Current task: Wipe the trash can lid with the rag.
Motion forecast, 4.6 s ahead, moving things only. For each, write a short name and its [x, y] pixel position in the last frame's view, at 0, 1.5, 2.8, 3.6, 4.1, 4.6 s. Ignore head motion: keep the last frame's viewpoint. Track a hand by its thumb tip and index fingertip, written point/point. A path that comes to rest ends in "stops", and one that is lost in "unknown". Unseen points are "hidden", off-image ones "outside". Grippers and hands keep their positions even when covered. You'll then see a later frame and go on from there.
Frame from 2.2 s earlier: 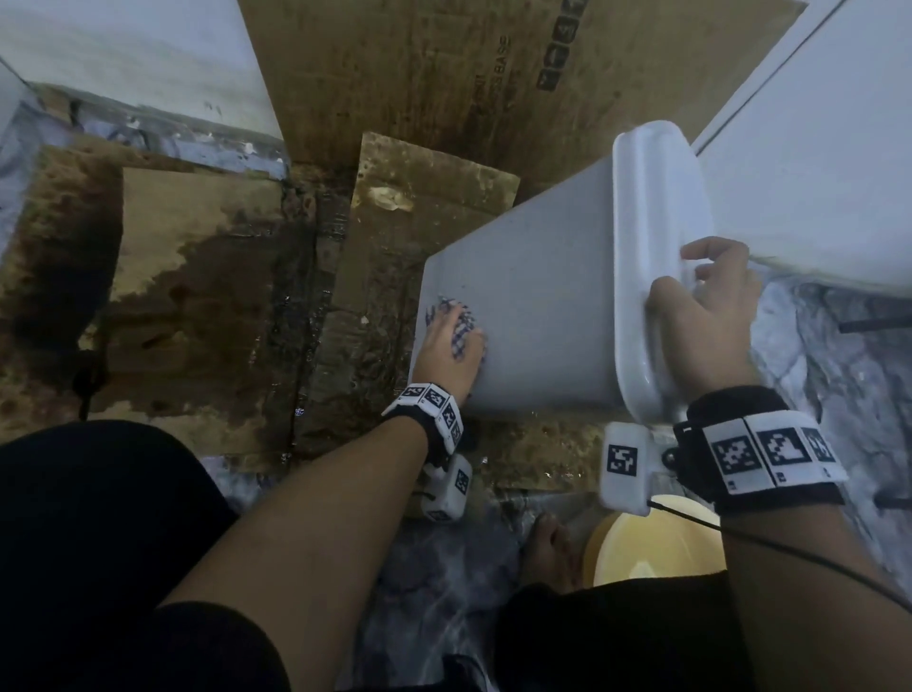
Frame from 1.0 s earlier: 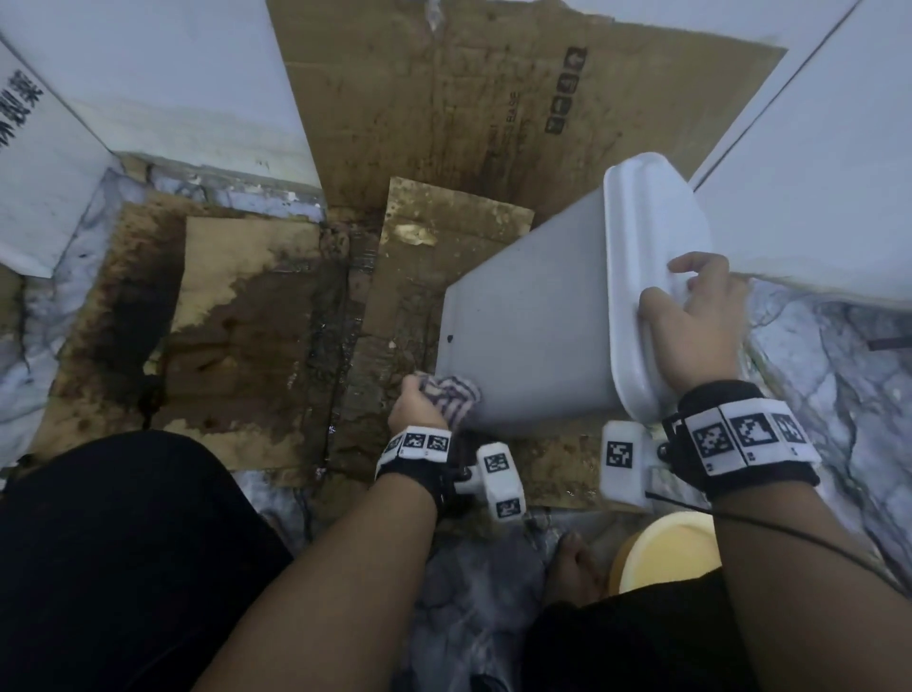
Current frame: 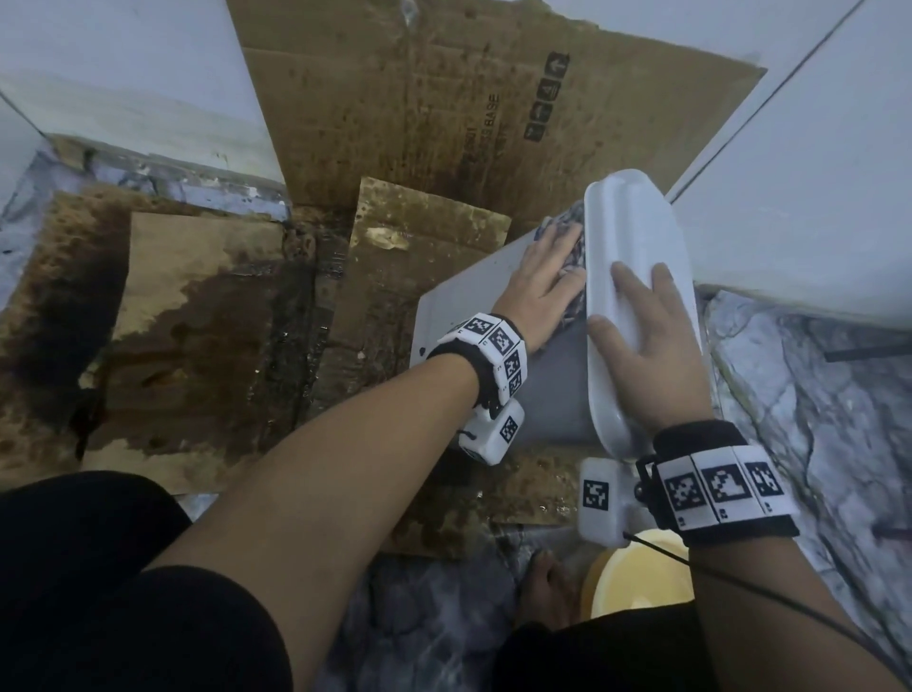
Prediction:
white lidded pedal trash can: [570, 328] [543, 325] [563, 327] [538, 317] [537, 320] [540, 331]
checkered rag: [567, 264] [421, 357] [558, 235] [441, 296] [416, 330] [439, 378]
left hand: [580, 268]/[572, 226] [426, 347]/[422, 348] [569, 213]/[565, 197] [439, 280]/[437, 277] [425, 338]/[423, 334] [455, 385]/[454, 368]
right hand: [599, 315]/[620, 263] [588, 315]/[607, 260] [588, 314]/[605, 261] [588, 317]/[605, 262] [577, 313]/[597, 257] [561, 306]/[579, 257]

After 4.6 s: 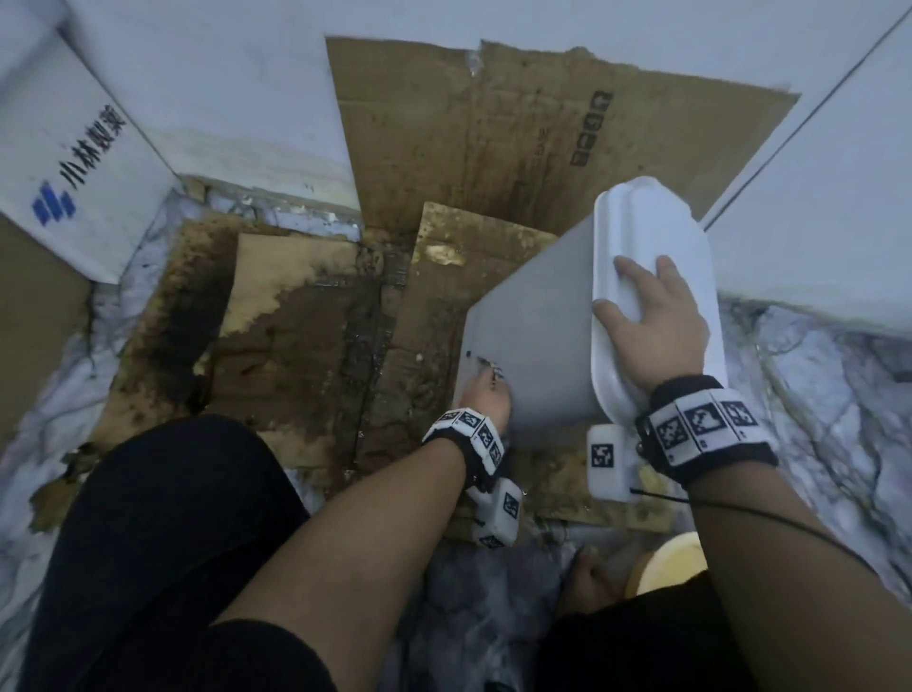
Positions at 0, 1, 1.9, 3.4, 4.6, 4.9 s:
white lidded pedal trash can: [584, 321] [546, 341] [535, 293] [538, 253] [533, 258] [534, 259]
checkered rag: [492, 372] [471, 471] [476, 353] [501, 282] [471, 376] [461, 385]
left hand: [506, 377]/[504, 366] [460, 450]/[473, 448] [497, 390]/[444, 320] [543, 282]/[451, 243] [496, 381]/[433, 357] [477, 385]/[440, 381]
right hand: [603, 298]/[619, 259] [535, 358]/[537, 306] [540, 268]/[540, 216] [555, 179]/[556, 150] [562, 170]/[561, 145] [563, 175]/[561, 149]

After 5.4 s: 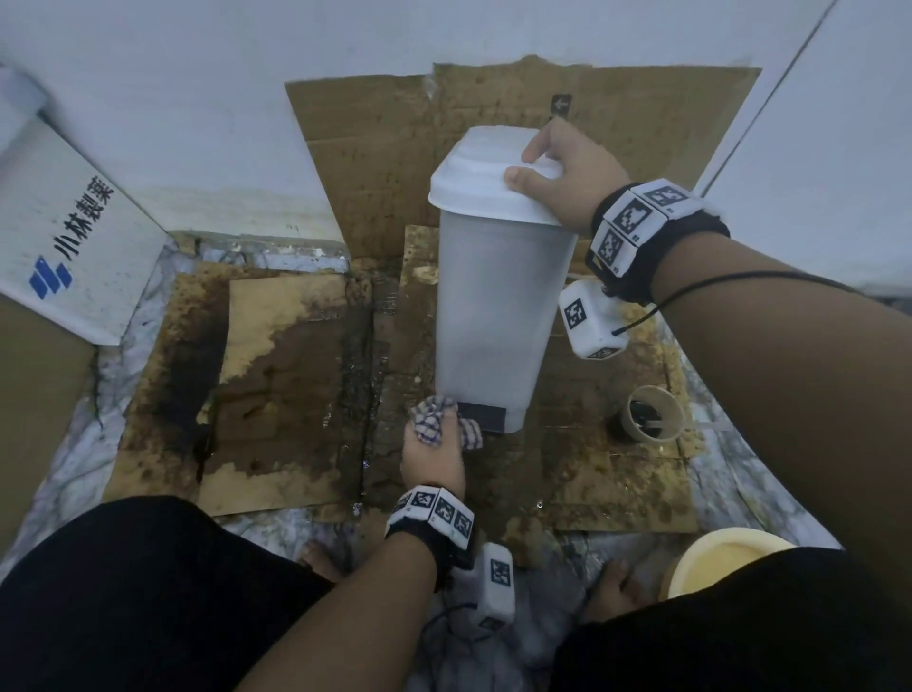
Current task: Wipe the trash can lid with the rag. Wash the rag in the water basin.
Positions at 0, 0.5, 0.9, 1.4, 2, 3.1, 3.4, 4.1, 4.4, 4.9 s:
white lidded pedal trash can: [499, 271] [493, 256] [489, 249] [489, 248] [487, 255] [488, 301] [487, 332] [552, 407] stops
checkered rag: [442, 422] [521, 254] [527, 241] [516, 273] [486, 387] [416, 470] [372, 413] [659, 375] outside outside
left hand: [450, 412]/[428, 417] [562, 244]/[465, 237] [577, 229]/[462, 223] [567, 265]/[456, 255] [540, 382]/[436, 372] [428, 485]/[401, 475] [397, 419]/[369, 419] [731, 446]/[646, 289] outside outside
right hand: [511, 169]/[530, 162] [509, 176]/[528, 164] [538, 183]/[528, 152] [533, 183]/[524, 147] [535, 197]/[525, 158] [538, 301]/[522, 244] [541, 399]/[515, 337] [695, 441]/[655, 348] outside outside

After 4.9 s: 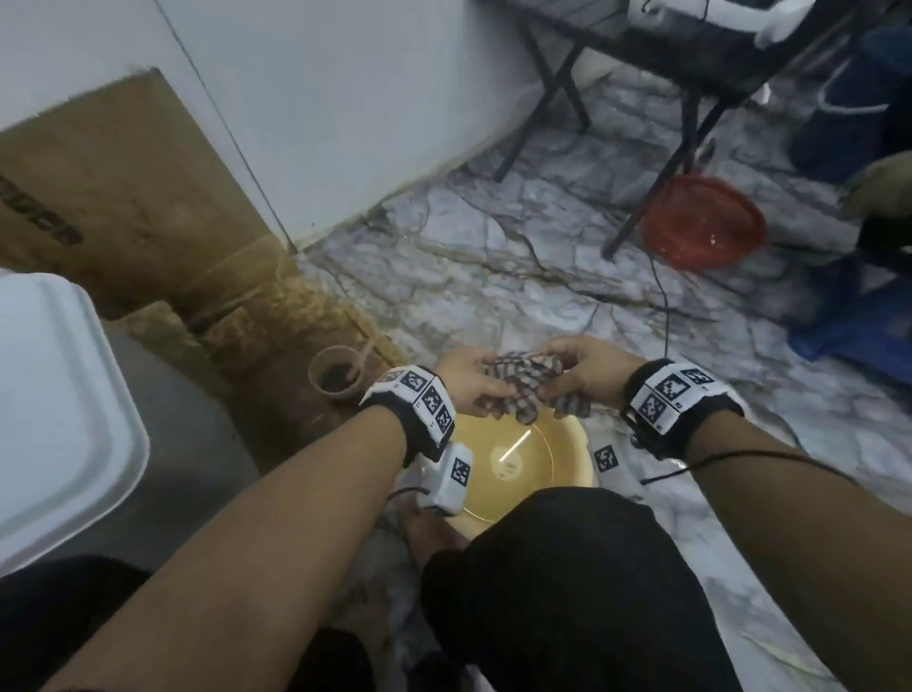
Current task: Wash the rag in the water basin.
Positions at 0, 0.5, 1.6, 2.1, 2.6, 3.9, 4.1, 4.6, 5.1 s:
checkered rag: [527, 381] [504, 458] [505, 480] [504, 486] [506, 496] [509, 454] stops
left hand: [514, 393]/[511, 372] [480, 459]/[481, 427] [485, 470]/[487, 473] [492, 507]/[489, 479] unknown
right hand: [544, 398]/[530, 373] [524, 446]/[520, 419] [516, 474]/[509, 466] [506, 498]/[503, 464] [518, 493]/[505, 477] [508, 427]/[512, 455] [509, 417]/[502, 433] [505, 415]/[499, 443] [505, 440]/[508, 455]

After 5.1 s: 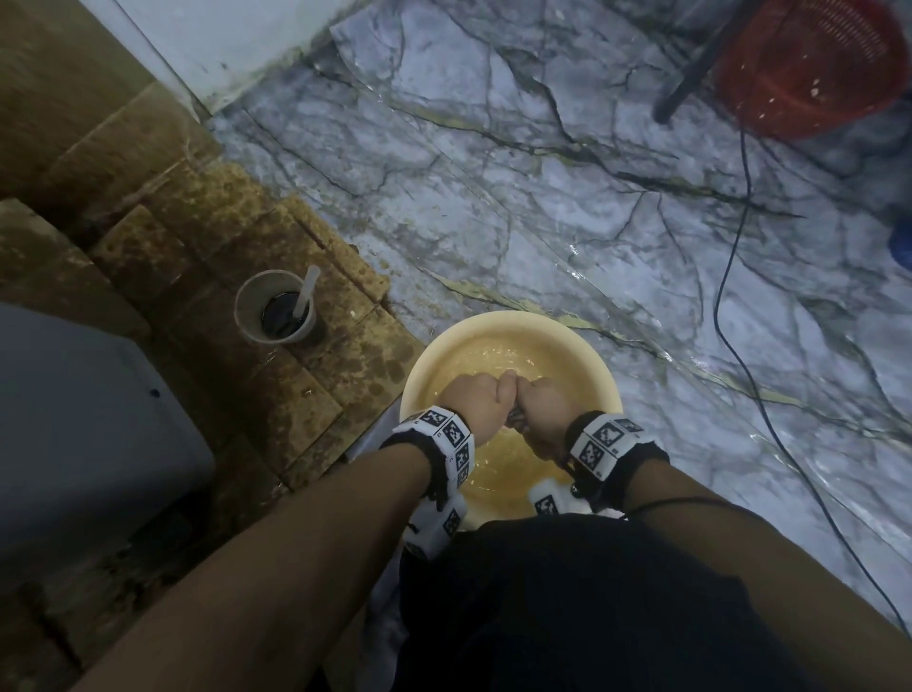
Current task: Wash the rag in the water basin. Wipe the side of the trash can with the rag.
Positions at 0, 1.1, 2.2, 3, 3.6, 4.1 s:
white lidded pedal trash can: [83, 435] [83, 435] [83, 435] [83, 435] outside outside
checkered rag: [514, 415] [511, 407] [350, 204] outside outside outside
left hand: [506, 363]/[496, 415] [500, 366]/[494, 410] [318, 231]/[305, 182] outside outside outside
right hand: [512, 397]/[515, 417] [510, 374]/[512, 400] [389, 168]/[375, 137] outside outside outside

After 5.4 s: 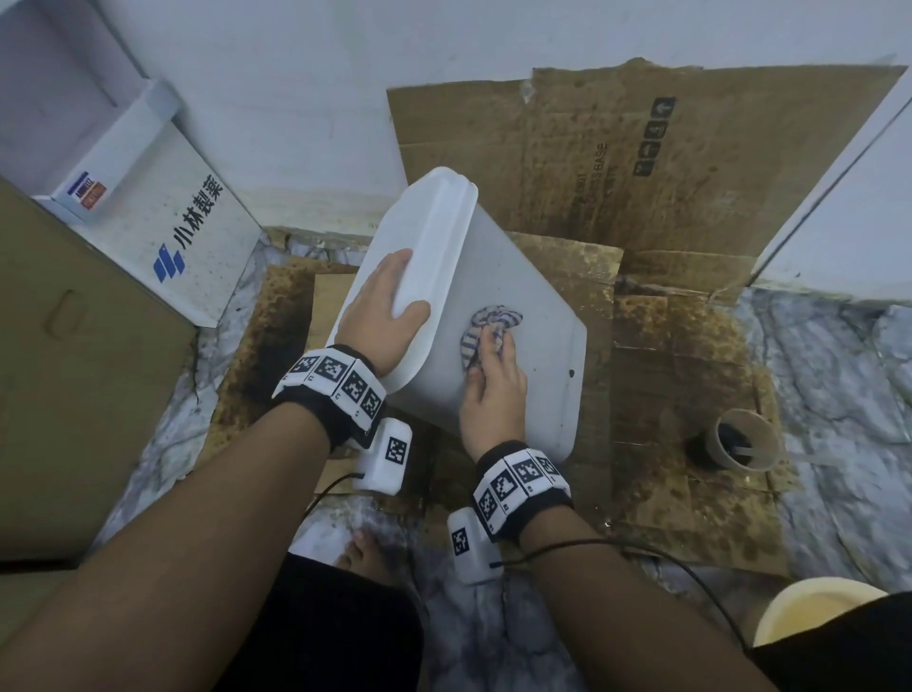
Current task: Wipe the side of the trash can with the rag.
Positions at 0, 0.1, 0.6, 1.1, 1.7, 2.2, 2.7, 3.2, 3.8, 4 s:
white lidded pedal trash can: [463, 314] [458, 315] [457, 319] [462, 320] [465, 317] [449, 310] [444, 312] [450, 320] [456, 323] [459, 325]
checkered rag: [487, 328] [502, 343] [567, 410] [511, 469] [510, 418] [464, 268] [480, 271] [557, 329] [564, 394] [573, 425]
left hand: [421, 300]/[406, 251] [418, 302]/[402, 253] [401, 304]/[390, 256] [400, 301]/[390, 255] [408, 296]/[397, 261] [416, 285]/[395, 243] [403, 287]/[386, 245] [396, 288]/[384, 246] [400, 286]/[386, 245] [407, 289]/[391, 249]
right hand: [477, 367]/[486, 325] [491, 378]/[499, 340] [554, 428]/[565, 408] [530, 455]/[530, 455] [522, 406]/[503, 383] [451, 284]/[469, 248] [464, 304]/[473, 266] [546, 349]/[556, 322] [571, 380]/[564, 376] [569, 411]/[564, 414]

